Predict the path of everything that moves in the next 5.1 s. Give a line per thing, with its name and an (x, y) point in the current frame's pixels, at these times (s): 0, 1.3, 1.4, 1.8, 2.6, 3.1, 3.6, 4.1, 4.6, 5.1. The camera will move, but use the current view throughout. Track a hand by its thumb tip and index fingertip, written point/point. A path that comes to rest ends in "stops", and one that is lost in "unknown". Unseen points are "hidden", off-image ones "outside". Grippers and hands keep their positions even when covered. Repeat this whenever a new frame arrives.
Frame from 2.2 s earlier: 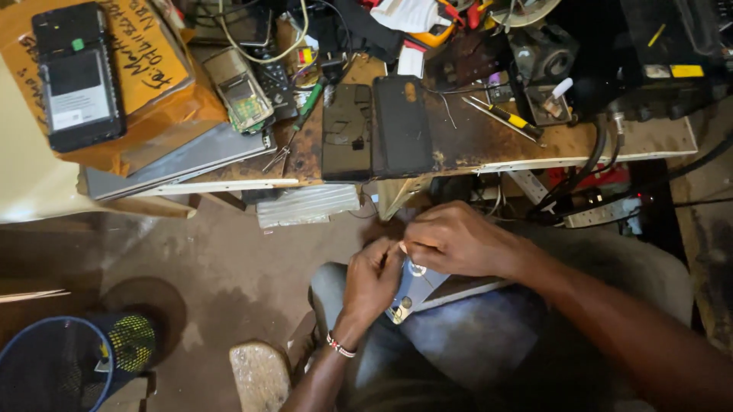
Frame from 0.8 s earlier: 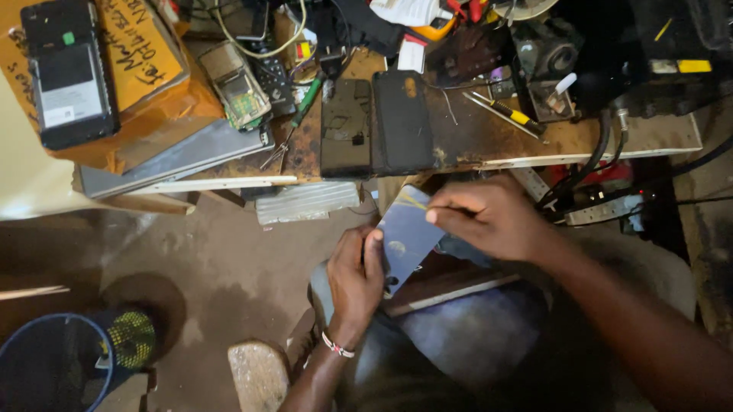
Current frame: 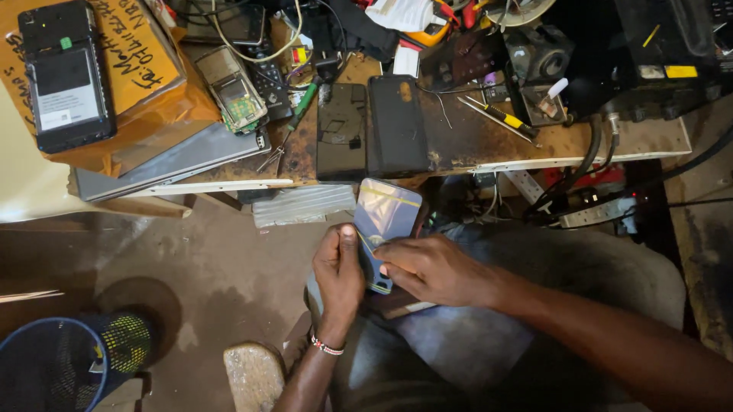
blue smartphone with yellow bands around its ends: (384, 233) (369, 237) (370, 242) (375, 252) (309, 223) (314, 219) (356, 221) (395, 242) (405, 251) (407, 261)
yellow rubber band: (369, 245) (373, 244) (374, 251) (376, 264) (359, 241) (369, 228) (394, 223) (406, 242) hidden hidden
left hand: (345, 228)/(360, 240) (348, 226)/(353, 232) (352, 226)/(359, 231) (360, 234)/(388, 234) (326, 245)/(328, 204) (356, 228)/(285, 206) (377, 240)/(322, 212) (404, 265)/(376, 219) (411, 279)/(388, 228) (426, 277)/(388, 222)
right hand: (383, 267)/(372, 262) (388, 253)/(382, 243) (385, 257)/(379, 251) (378, 269)/(377, 254) (389, 261)/(410, 269) (427, 206)/(381, 185) (401, 209)/(394, 183) (404, 213)/(399, 200) (402, 241)/(405, 222) (390, 238)/(405, 222)

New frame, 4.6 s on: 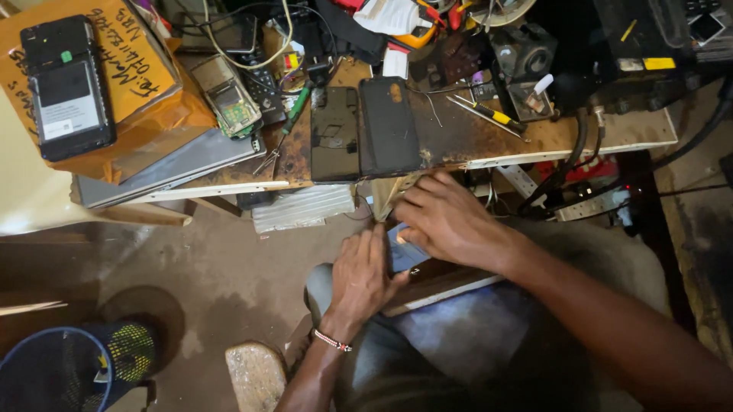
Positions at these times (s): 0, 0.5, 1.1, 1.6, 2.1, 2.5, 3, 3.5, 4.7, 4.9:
blue smartphone with yellow bands around its ends: (401, 247) (403, 256) (358, 224) (360, 226) (370, 242) (371, 243) (369, 235) (380, 223) (366, 233) (366, 234)
yellow rubber band: hidden hidden (360, 221) (363, 226) (370, 237) (369, 240) (369, 235) (383, 220) (370, 225) (369, 226)
left hand: (408, 275)/(383, 226) (422, 273)/(383, 219) (388, 242)/(342, 204) (388, 248)/(347, 211) (382, 254)/(365, 216) (376, 252)/(377, 220) (379, 252)/(358, 218) (355, 229)/(356, 231) (345, 229)/(343, 208) (345, 228)/(342, 206)
right hand: (396, 236)/(399, 218) (385, 234)/(399, 219) (376, 236)/(379, 235) (376, 235)/(374, 231) (379, 242)/(373, 239) (375, 245)/(375, 242) (381, 230)/(378, 233) (402, 206)/(397, 215) (387, 223)/(374, 222) (386, 234)/(370, 220)

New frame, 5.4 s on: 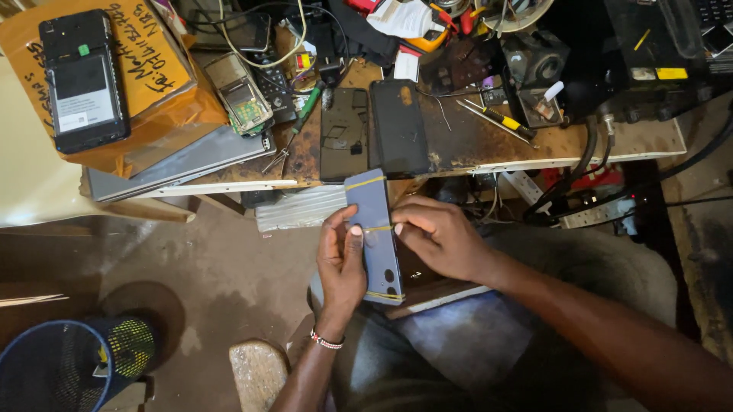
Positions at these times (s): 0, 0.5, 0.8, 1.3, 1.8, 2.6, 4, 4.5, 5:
blue smartphone with yellow bands around its ends: (374, 236) (375, 238) (375, 236) (365, 242) (362, 223) (372, 222) stops
yellow rubber band: (379, 228) (378, 230) (378, 228) (368, 234) (363, 224) (381, 229) (381, 228) stops
left hand: (353, 229)/(352, 206) (353, 229)/(352, 205) (351, 229)/(341, 209) (327, 219)/(357, 203) (341, 220)/(348, 220) (361, 221)/(370, 212) (368, 219)/(373, 213) stops
right hand: (397, 226)/(382, 224) (391, 228)/(399, 242) (390, 235)/(396, 231) (388, 230)/(379, 219) (403, 215)/(385, 190) (408, 222)/(403, 222) (403, 244)/(405, 220) (408, 229)/(410, 215) (405, 229)/(409, 216)

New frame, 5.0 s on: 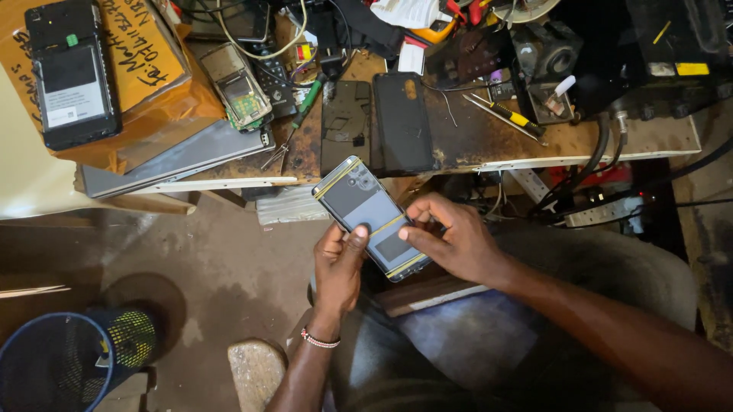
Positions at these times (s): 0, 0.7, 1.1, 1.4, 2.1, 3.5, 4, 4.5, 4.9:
blue smartphone with yellow bands around its ends: (372, 220) (376, 223) (375, 250) (372, 255) (378, 261) (322, 239) (317, 239) (303, 231) (335, 236)
yellow rubber band: (386, 225) (388, 231) (372, 255) (370, 262) (375, 277) (353, 249) (379, 271) (404, 217) hidden
left hand: (368, 223)/(369, 215) (368, 229)/(371, 215) (333, 229)/(366, 218) (329, 226)/(391, 229) (353, 233)/(407, 248) (279, 218)/(317, 208) (283, 225)/(297, 204) (278, 218)/(279, 210) (310, 224)/(323, 195)
right hand: (407, 232)/(412, 218) (404, 227)/(400, 217) (391, 251)/(390, 248) (389, 257)/(390, 256) (379, 281)/(384, 278) (398, 262)/(385, 246) (392, 278)/(386, 279) (413, 227)/(407, 229) (390, 261)/(385, 250)

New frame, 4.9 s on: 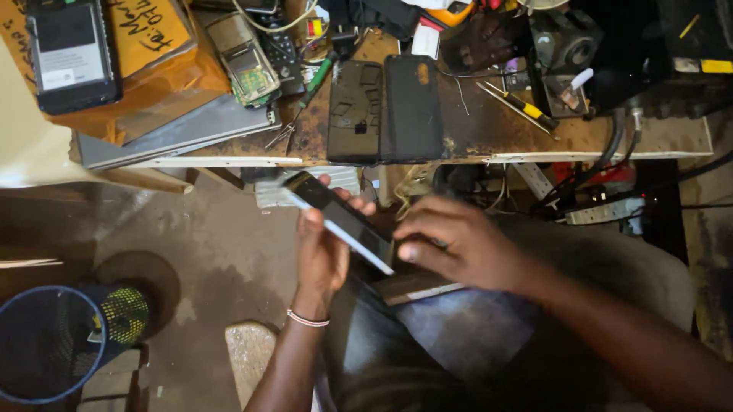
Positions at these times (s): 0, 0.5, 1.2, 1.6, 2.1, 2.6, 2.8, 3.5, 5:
blue smartphone with yellow bands around its ends: (339, 222) (358, 217) (374, 243) (366, 251) (355, 241) (365, 223) (370, 218) (373, 227) (347, 238)
left hand: (314, 209)/(328, 179) (351, 220)/(342, 193) (351, 216)/(356, 193) (329, 221)/(391, 198) (313, 212)/(371, 187) (329, 216)/(340, 203) (357, 218)/(353, 193) (363, 221)/(367, 188) (313, 235)/(368, 181)
right hand: (399, 250)/(393, 238) (384, 251)/(390, 242) (404, 232)/(388, 214) (405, 221)/(393, 218) (407, 215)/(405, 216) (402, 235)/(399, 236) (394, 241)/(396, 234) (387, 244)/(387, 239) (415, 210)/(412, 201)

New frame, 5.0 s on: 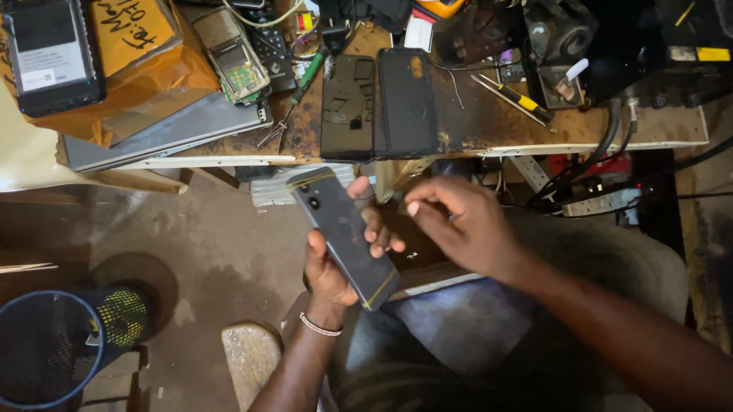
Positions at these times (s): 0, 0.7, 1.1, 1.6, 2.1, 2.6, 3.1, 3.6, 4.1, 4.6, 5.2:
blue smartphone with yellow bands around its ends: (344, 237) (343, 235) (344, 236) (340, 237) (362, 228) (369, 230) (370, 224) (369, 230) (380, 211) (390, 238) (394, 245)
left hand: (308, 235)/(364, 179) (330, 254)/(348, 182) (338, 261)/(346, 184) (330, 261)/(345, 186) (363, 229)/(357, 190) (358, 215)/(352, 200) (374, 209)/(359, 198) (371, 220)/(366, 212) (378, 220)/(355, 185) (376, 234)/(402, 239) (383, 237)/(414, 255)
right hand: (411, 208)/(408, 199) (411, 220)/(405, 214) (402, 232)/(397, 220) (402, 225)/(395, 221) (386, 246)/(386, 227) (389, 238)/(386, 240) (395, 236)/(404, 228) (400, 224)/(405, 229) (390, 235)/(400, 223) (403, 228)/(398, 213) (398, 243)/(405, 218)

